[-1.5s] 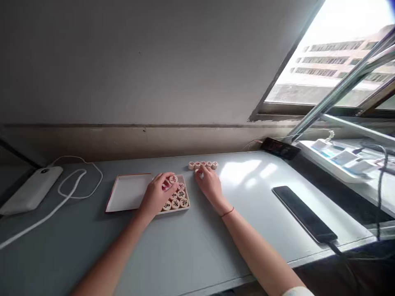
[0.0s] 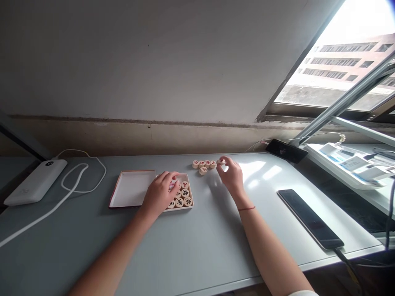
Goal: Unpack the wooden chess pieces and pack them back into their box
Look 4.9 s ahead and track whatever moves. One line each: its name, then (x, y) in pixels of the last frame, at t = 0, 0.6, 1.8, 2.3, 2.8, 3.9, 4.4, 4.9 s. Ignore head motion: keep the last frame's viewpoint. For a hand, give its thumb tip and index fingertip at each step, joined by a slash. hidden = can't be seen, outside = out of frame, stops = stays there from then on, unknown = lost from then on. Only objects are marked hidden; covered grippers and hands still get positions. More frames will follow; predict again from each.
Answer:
round wooden chess piece, red character: (220, 164) (196, 170) stops
round wooden chess piece, red character: hidden hidden hidden (187, 183) (209, 169) hidden hidden hidden
round wooden chess piece, red character: hidden hidden hidden (180, 177) (174, 171) (210, 170) stops
left hand: (177, 181)/(180, 176) (178, 182)/(181, 179) (176, 185)/(174, 190) (181, 179)/(180, 179) (175, 175)/(174, 167) unknown
right hand: (219, 165)/(218, 160) (198, 173)/(195, 169) (184, 180)/(187, 190) (183, 185)/(180, 177) (211, 171)/(211, 173) (211, 174)/(212, 173) (211, 174)/(210, 170) (200, 179)/(195, 177)

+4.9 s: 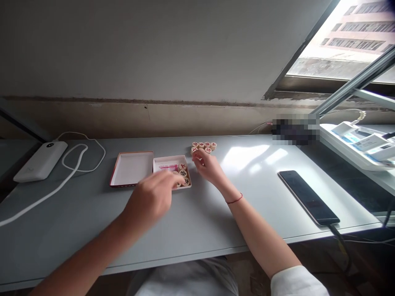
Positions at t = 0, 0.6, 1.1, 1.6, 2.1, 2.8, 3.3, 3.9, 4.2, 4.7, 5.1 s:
round wooden chess piece, red character: (183, 166) (186, 162) (216, 147) (215, 151) (215, 151) (215, 151) hidden hidden hidden hidden hidden
round wooden chess piece, red character: hidden hidden (175, 149) (183, 159) (215, 154) (212, 158) (214, 154) (214, 150) stops
round wooden chess piece, black character: hidden hidden hidden hidden hidden hidden hidden hidden (158, 178) (179, 170) (193, 161)
round wooden chess piece, black character: hidden hidden hidden hidden hidden hidden hidden hidden hidden (171, 166) (164, 161)
left hand: (173, 172)/(180, 169) (185, 163)/(183, 164) (178, 153)/(176, 150) (183, 163)/(186, 156) (176, 159)/(181, 155) (160, 170)/(160, 178) (158, 171)/(158, 179) (157, 174)/(160, 181) (158, 176)/(160, 177) (173, 167)/(174, 165) (167, 165)/(166, 158)
right hand: (197, 160)/(192, 158) (193, 164)/(187, 159) (214, 150)/(213, 144) (184, 161)/(186, 159) (218, 153)/(217, 151) (191, 161)/(186, 159) (214, 154)/(215, 156) (182, 161)/(186, 174) (183, 161)/(186, 172) (178, 165)/(175, 165) (195, 158)/(195, 161)

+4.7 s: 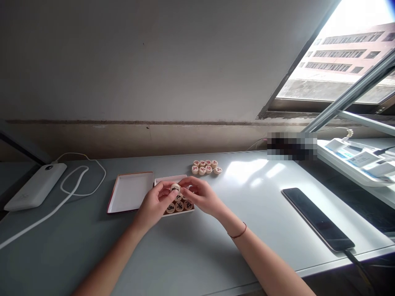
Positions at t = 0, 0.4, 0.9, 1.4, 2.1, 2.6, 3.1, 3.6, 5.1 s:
round wooden chess piece, black character: (183, 191) (195, 179) hidden hidden hidden hidden hidden hidden hidden
round wooden chess piece, black character: (175, 189) (168, 183) (198, 173) stops
round wooden chess piece, black character: hidden hidden hidden hidden (179, 191) (204, 180) (203, 180) hidden hidden
round wooden chess piece, black character: hidden hidden hidden hidden (171, 189) (167, 184) (179, 195) (205, 178) (203, 175)
left hand: (178, 190)/(178, 186) (171, 187)/(170, 179) (174, 192)/(176, 183) (166, 190)/(168, 190) (174, 191)/(172, 190) (169, 187)/(172, 182) (182, 198)/(184, 189) (179, 195)/(182, 192) (181, 194)/(181, 191)
right hand: (182, 187)/(179, 186) (199, 178)/(198, 180) (194, 179)/(193, 173) (194, 180)/(192, 174) (183, 191)/(182, 192) (206, 179)/(212, 187) (184, 194)/(187, 202) (207, 179)/(215, 187) (191, 187)/(191, 192)

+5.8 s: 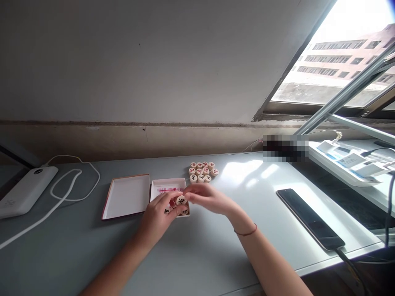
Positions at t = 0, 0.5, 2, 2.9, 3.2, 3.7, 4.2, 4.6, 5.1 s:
round wooden chess piece, black character: (181, 200) (208, 176) stops
round wooden chess piece, black character: (183, 198) (183, 198) (181, 198) (217, 175) (214, 176) hidden hidden hidden hidden
round wooden chess piece, black character: hidden hidden hidden (167, 186) (173, 190) (193, 190) (215, 174) stops
left hand: (185, 203)/(183, 196) (178, 210)/(175, 198) (183, 201)/(176, 200) (169, 189)/(167, 185) (174, 193)/(173, 188) (188, 198)/(187, 190) (194, 181)/(187, 181) (197, 180)/(189, 177) (159, 192)/(160, 189)
right hand: (186, 193)/(188, 200) (208, 175)/(217, 184) (185, 193)/(178, 196) (218, 173)/(216, 173) (209, 173)/(210, 177) (198, 184)/(198, 189) (216, 172)/(223, 182) (215, 175)/(222, 182) (212, 176)/(219, 176)

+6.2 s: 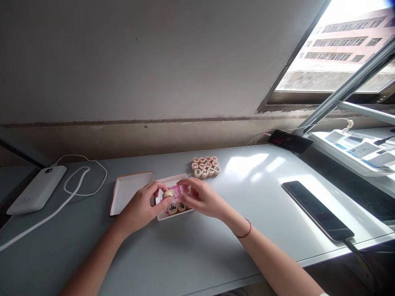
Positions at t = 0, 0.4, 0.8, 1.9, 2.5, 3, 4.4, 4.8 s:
round wooden chess piece, black character: (181, 189) (196, 183) hidden hidden hidden hidden hidden hidden
round wooden chess piece, black character: (168, 196) (170, 188) (179, 194) (200, 180) stops
round wooden chess piece, black character: (172, 208) (172, 208) (172, 208) (172, 207) (188, 192) (206, 178) hidden hidden
round wooden chess piece, black character: hidden hidden hidden hidden (173, 199) (174, 198) (208, 179) (208, 179)
left hand: (170, 198)/(167, 198) (173, 189)/(169, 188) (181, 199)/(180, 190) (179, 214)/(173, 209) (177, 204)/(172, 203) (182, 201)/(175, 198) (187, 210)/(186, 197) (186, 212)/(182, 209)
right hand: (182, 194)/(178, 190) (195, 184)/(193, 189) (190, 187)/(192, 192) (201, 187)/(210, 193) (186, 195)/(184, 194) (206, 179)/(209, 186) (209, 181)/(218, 187) (204, 196)/(205, 193)

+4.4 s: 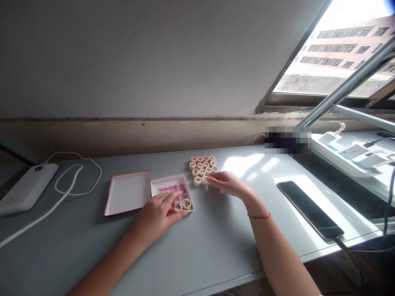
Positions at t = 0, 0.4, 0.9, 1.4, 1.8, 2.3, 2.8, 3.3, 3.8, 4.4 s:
round wooden chess piece, black character: (178, 206) (178, 206) (177, 207) (193, 183) (213, 180) (211, 181) hidden hidden hidden hidden
round wooden chess piece, black character: hidden hidden hidden (177, 195) (174, 192) (184, 201) (213, 177) (211, 176) stops
round wooden chess piece, black character: (187, 203) (187, 203) (187, 203) (187, 203) (187, 203) (187, 203) (187, 203) (187, 203) (187, 205) (218, 177)
left hand: (184, 210)/(183, 197) (183, 212)/(179, 209) (177, 206)/(178, 209) (178, 197)/(179, 193) (175, 197)/(177, 188) (185, 206)/(187, 195) (183, 209)/(183, 199) (183, 211)/(186, 197) (186, 208)/(186, 206) (176, 194)/(176, 185)
right hand: (206, 180)/(215, 187) (201, 196)/(202, 193) (187, 213)/(183, 203) (195, 185)/(196, 191) (211, 180)/(223, 187) (186, 200)/(194, 205) (212, 176)/(222, 187) (209, 181)/(218, 189) (192, 196)/(183, 200) (219, 176)/(221, 183)

